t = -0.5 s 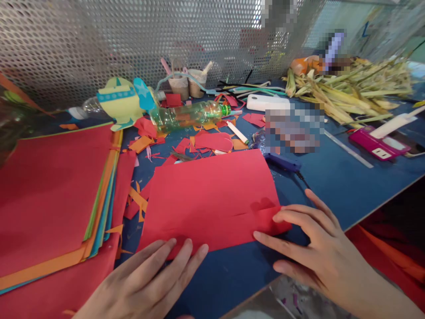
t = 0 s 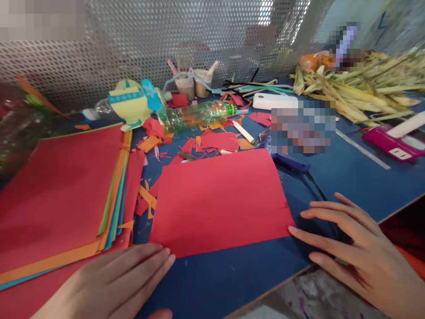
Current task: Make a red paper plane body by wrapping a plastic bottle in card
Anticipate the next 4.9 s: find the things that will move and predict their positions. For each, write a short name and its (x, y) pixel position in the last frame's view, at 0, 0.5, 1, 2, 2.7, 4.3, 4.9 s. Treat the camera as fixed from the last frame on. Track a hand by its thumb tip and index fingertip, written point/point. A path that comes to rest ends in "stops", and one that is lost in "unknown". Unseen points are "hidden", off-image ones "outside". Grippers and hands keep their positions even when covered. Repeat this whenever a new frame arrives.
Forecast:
red card sheet: (220, 202) (223, 203) (219, 205) (152, 155) (168, 153) (169, 206) (157, 206)
right hand: (309, 249)/(291, 233) (313, 246)/(293, 233) (282, 213)/(285, 204) (199, 112)/(200, 118) (208, 112)/(215, 118) (211, 115)/(213, 126) (186, 165)/(198, 175)

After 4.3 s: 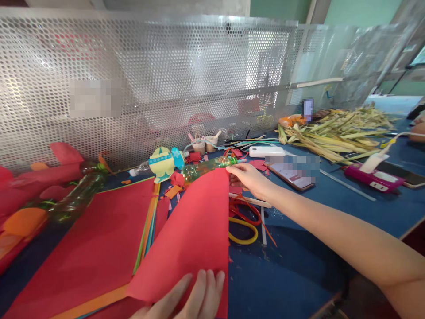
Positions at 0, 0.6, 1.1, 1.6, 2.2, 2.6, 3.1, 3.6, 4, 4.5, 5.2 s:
red card sheet: (194, 241) (188, 238) (201, 194) (189, 210) (195, 194) (185, 193) (171, 195) (166, 196) (166, 193) (178, 198) (181, 202)
scissors with red and yellow handles: (240, 218) (240, 218) (240, 218) (240, 218) (240, 218) (240, 218) (240, 218) (224, 198) (220, 171) (212, 177) (234, 164)
right hand: (222, 169)/(223, 176) (207, 205)/(216, 212) (216, 199)/(203, 196) (209, 195)/(210, 158) (216, 179)/(229, 186) (230, 161)/(219, 180) (240, 224)/(239, 215) (222, 201)/(234, 205) (217, 176)/(226, 182) (225, 165)/(219, 185) (245, 141)/(232, 170)

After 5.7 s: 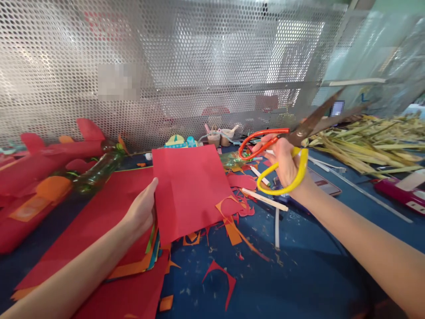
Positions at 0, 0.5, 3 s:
red card sheet: (191, 190) (185, 185) (180, 165)
scissors with red and yellow handles: (290, 146) (241, 194) (220, 240)
left hand: (161, 181)/(172, 178) (155, 178)/(167, 174) (145, 177)/(152, 168)
right hand: (279, 134)/(266, 146) (231, 188)/(227, 207) (226, 233)/(247, 259)

